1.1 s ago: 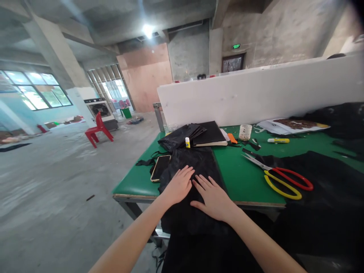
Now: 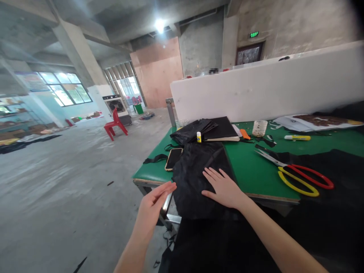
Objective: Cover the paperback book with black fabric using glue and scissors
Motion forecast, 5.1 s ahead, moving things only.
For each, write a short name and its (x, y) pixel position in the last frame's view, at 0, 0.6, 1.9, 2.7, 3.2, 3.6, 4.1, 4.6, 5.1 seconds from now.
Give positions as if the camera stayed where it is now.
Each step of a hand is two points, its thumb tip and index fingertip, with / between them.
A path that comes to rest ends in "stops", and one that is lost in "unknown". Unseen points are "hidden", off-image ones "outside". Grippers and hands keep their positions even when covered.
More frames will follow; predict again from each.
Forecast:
left hand: (169, 191)/(172, 181) (162, 199)/(157, 197) (146, 205)/(155, 206) (158, 207)/(157, 202) (159, 208)/(152, 195) (159, 209)/(153, 195) (157, 227)/(159, 213) (158, 214)/(162, 212) (162, 213)/(164, 207)

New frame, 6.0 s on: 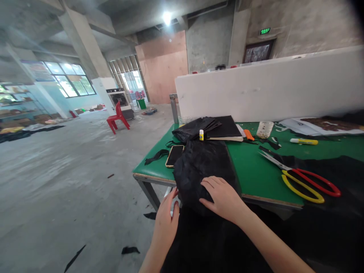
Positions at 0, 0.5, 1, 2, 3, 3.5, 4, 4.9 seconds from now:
black fabric cover piece: (204, 173) (206, 172) (211, 171) (207, 170) (213, 163) (216, 159) (217, 160) (208, 169)
white paperback book: hidden (186, 195) (189, 190) (186, 195) (200, 184) stops
large black fabric sheet: (316, 220) (316, 220) (316, 220) (316, 220) (242, 254) hidden hidden (283, 214)
left hand: (177, 203)/(178, 188) (179, 202)/(180, 188) (178, 198)/(179, 193) (177, 189)/(181, 189) (185, 244)/(188, 247) unknown
right hand: (202, 199)/(201, 185) (197, 200)/(193, 194) (201, 190)/(200, 200) (199, 194)/(191, 182) (212, 184)/(211, 187) (218, 179)/(219, 182) (215, 180)/(215, 183) (200, 200)/(196, 188)

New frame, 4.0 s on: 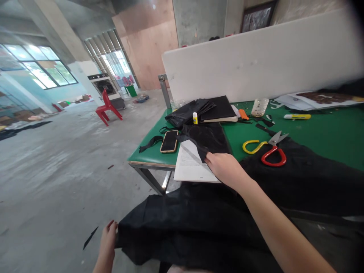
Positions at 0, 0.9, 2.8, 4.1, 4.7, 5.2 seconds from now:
black fabric cover piece: (209, 141) (201, 150) (201, 159) (196, 154) (198, 156) (198, 152)
large black fabric sheet: hidden (271, 185) (279, 173) stops
red and yellow scissors: (268, 149) (268, 149) (264, 133) stops
right hand: (208, 160)/(208, 163) (193, 180)/(189, 169) (265, 137)/(268, 130) (209, 174)/(202, 164) (210, 182)/(211, 164) (197, 179)/(188, 171)

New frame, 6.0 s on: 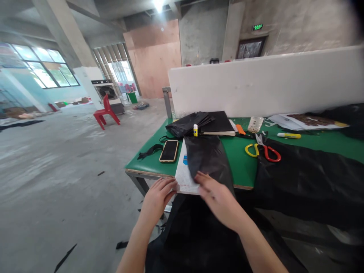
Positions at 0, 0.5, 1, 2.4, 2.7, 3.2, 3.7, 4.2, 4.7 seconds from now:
black fabric cover piece: (209, 162) (200, 165) (202, 164) (266, 191) (279, 201) (284, 208) (286, 208) (277, 196) (271, 196)
white paperback book: (187, 173) (181, 190) (185, 186) (223, 162) (226, 166) (223, 167) stops
left hand: (175, 192)/(180, 184) (173, 183)/(177, 181) (176, 176)/(181, 174) (228, 170)/(233, 158) (254, 202)/(247, 182) (254, 220)/(250, 187) (246, 195)/(247, 189) (245, 190)/(248, 185) (243, 190)/(249, 184)
right hand: (204, 187)/(197, 177) (215, 186)/(212, 174) (212, 188)/(205, 175) (257, 172)/(259, 185) (287, 187)/(290, 186) (310, 197)/(316, 214) (314, 197)/(314, 205) (291, 200)/(297, 214) (293, 190)/(289, 181)

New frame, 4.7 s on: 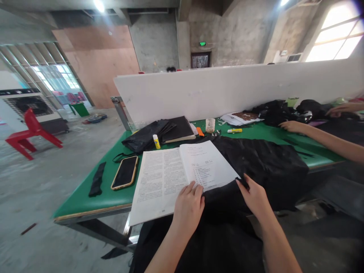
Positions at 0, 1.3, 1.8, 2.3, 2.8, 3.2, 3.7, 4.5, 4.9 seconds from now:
black fabric cover piece: (225, 193) (155, 187) (155, 188) (153, 190) (153, 190) (153, 188) (154, 182) (158, 177) (159, 173)
white paperback book: (182, 177) (153, 193) (155, 194) (156, 195) (154, 196) (163, 203) (162, 205) (161, 198) (160, 197)
left hand: (201, 196)/(205, 189) (138, 191)/(145, 183) (126, 224)/(131, 215) (140, 224)/(143, 208) (170, 221)/(170, 201) (162, 214)/(159, 201) (147, 220)/(149, 207) (166, 201)/(178, 188) (173, 197)/(184, 186)
right hand: (239, 182)/(236, 173) (181, 191)/(173, 178) (150, 206)/(157, 183) (183, 187)/(174, 179) (190, 209)/(181, 193) (190, 204)/(180, 195) (187, 204)/(178, 199) (195, 208)/(192, 190) (194, 199)/(189, 185)

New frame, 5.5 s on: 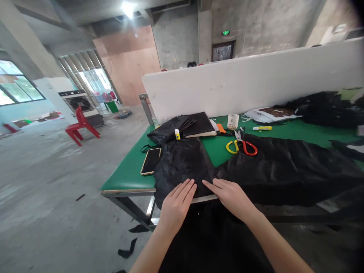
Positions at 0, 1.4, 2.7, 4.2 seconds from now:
white paperback book: (191, 186) (177, 190) (175, 182) hidden
left hand: (188, 196)/(199, 185) (159, 203)/(165, 190) (169, 204)/(174, 202) (153, 165)/(136, 159)
right hand: (218, 189)/(203, 181) (189, 196)/(177, 188) (178, 205)/(171, 191) (154, 143)/(153, 144)

